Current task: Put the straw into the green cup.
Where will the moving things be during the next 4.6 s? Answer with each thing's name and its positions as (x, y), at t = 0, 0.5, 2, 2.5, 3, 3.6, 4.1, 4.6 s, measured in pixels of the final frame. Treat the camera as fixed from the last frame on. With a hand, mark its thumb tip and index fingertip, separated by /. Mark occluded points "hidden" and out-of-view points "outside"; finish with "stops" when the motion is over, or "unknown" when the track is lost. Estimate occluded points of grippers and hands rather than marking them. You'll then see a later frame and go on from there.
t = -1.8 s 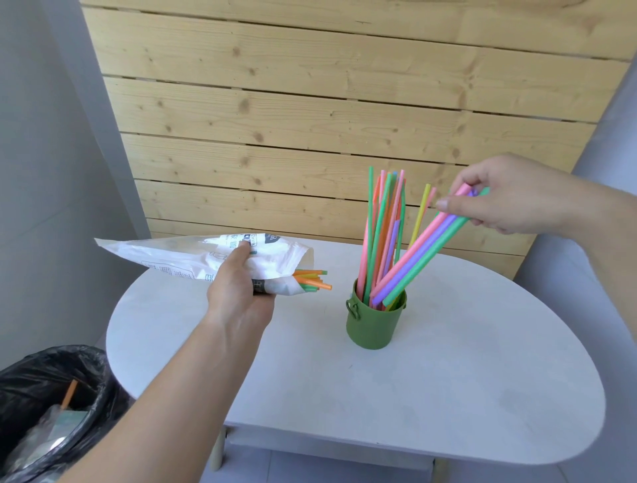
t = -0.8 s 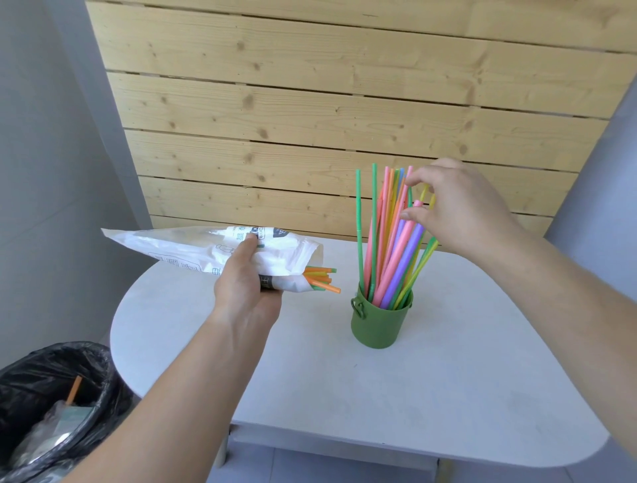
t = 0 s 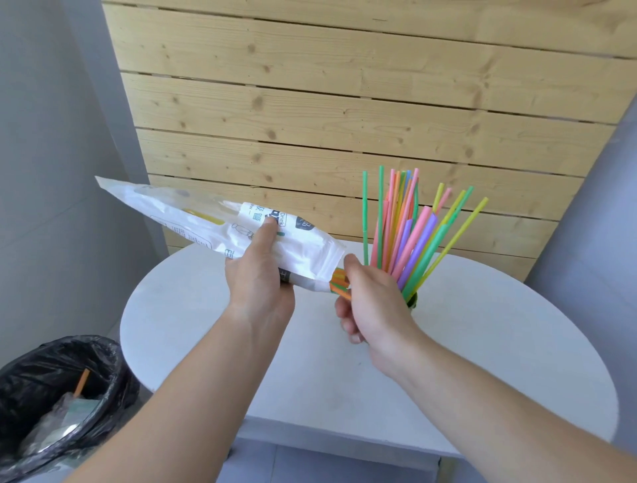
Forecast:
white plastic straw wrapper: (227, 229) (222, 237) (218, 251) stops
bunch of orange, green and pink straws: (338, 282) (339, 277) (343, 263) (356, 260) (433, 242) (499, 248) (495, 238) (487, 238)
left hand: (279, 221)/(280, 223) (275, 225)/(275, 228) (259, 233)/(261, 233) (260, 233)/(262, 233) (260, 236)/(265, 234) (267, 238)/(271, 238) stops
right hand: (350, 259)/(340, 286) (352, 253)/(354, 279) (391, 228)/(390, 250) (394, 228)/(399, 254) (500, 196)/(510, 219) (549, 192)/(565, 217) (540, 177)/(560, 200) (529, 175)/(545, 193)

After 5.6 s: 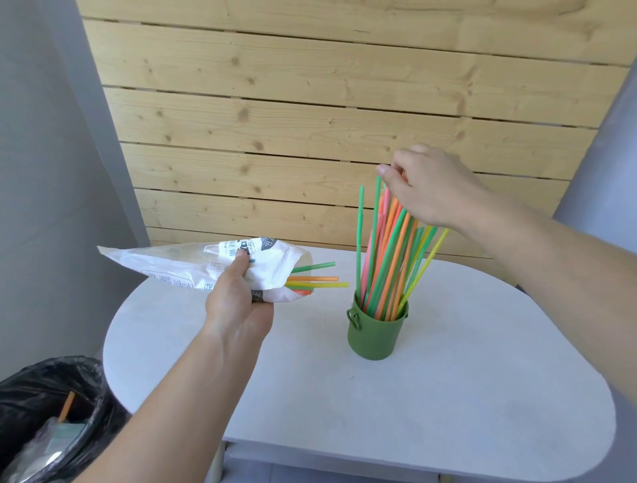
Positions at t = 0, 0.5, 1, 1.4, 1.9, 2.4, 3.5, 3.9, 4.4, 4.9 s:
white plastic straw wrapper: (211, 266) (213, 266) (210, 259) (208, 219) (198, 197) (203, 241) (209, 264) (209, 262) (216, 259) (216, 259)
bunch of yellow, green and pink straws: (317, 280) (317, 281) (316, 278) (329, 288) (334, 304) (329, 293) (362, 267) (459, 238) (441, 259) (400, 267)
left hand: (255, 250)/(264, 249) (255, 248)/(266, 252) (252, 240)/(266, 240) (266, 217)/(265, 215) (271, 212)/(260, 206) (258, 234)/(257, 233) (251, 248)/(259, 245) (250, 247)/(255, 246) (256, 244)/(263, 243) (257, 243)/(263, 244)
right hand: (380, 165)/(399, 181) (410, 113)/(393, 131) (400, 165)/(401, 202) (345, 258)/(321, 289) (332, 275)/(318, 300) (346, 268)/(338, 294) (417, 232)/(420, 246) (525, 180)/(532, 200) (444, 200)/(462, 211) (384, 218)/(405, 204)

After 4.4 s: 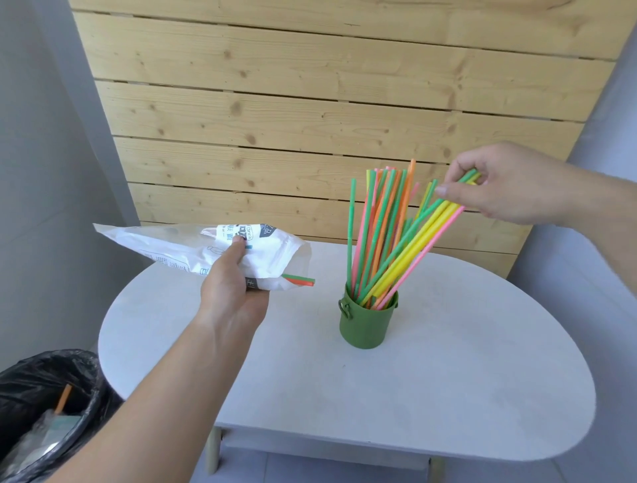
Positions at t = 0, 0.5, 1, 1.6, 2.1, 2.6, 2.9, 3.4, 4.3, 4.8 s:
white plastic straw wrapper: (209, 251) (209, 250) (210, 249) (185, 189) (248, 135) (238, 131) (259, 137) (203, 160) (187, 224) (207, 233)
bunch of yellow, green and pink straws: (418, 242) (389, 253) (387, 245) stops
small bunch of green and red straws: (300, 281) (302, 280) (303, 280) (171, 182) (243, 126) (248, 148) (276, 167) (273, 226) (380, 226) (466, 234)
left hand: (248, 236)/(256, 236) (249, 235)/(256, 236) (251, 233)/(260, 230) (254, 199)/(255, 191) (309, 204)/(295, 183) (293, 202)/(289, 185) (310, 223)/(313, 197) (269, 214)/(280, 197) (228, 214)/(236, 201) (243, 222)/(250, 212)
right hand: (430, 191)/(447, 202) (372, 209)/(393, 196) (370, 193)/(385, 156) (356, 244)/(305, 286) (339, 254)/(292, 268) (322, 260)/(291, 270) (313, 272)/(295, 276) (325, 261)/(316, 280) (430, 207)/(434, 219) (529, 206)/(525, 207)

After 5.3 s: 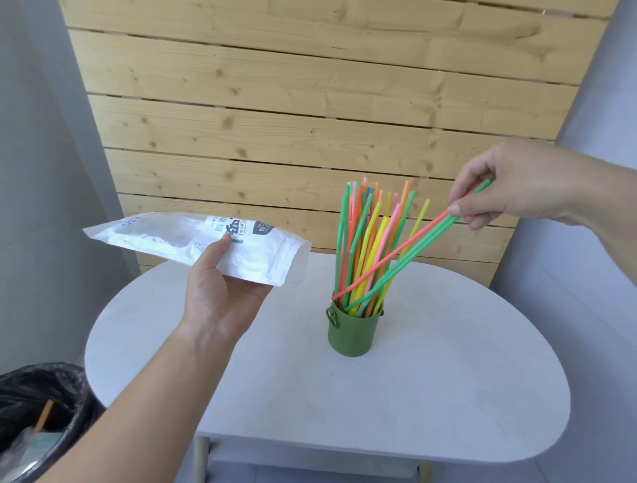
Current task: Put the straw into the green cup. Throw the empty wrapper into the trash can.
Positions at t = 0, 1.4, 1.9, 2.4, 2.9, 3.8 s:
white plastic straw wrapper: (202, 244) (207, 244) (209, 237) (56, 290) outside outside
small bunch of green and red straws: (415, 246) (380, 270) (398, 279) (398, 279) (398, 279) hidden
left hand: (241, 235)/(248, 225) (242, 235)/(249, 225) (240, 231)/(253, 217) (79, 266)/(134, 263) outside outside
right hand: (447, 209)/(452, 207) (381, 222)/(397, 187) (410, 197)/(408, 198) (185, 294)/(178, 326) (86, 333)/(75, 360) outside/(31, 407)

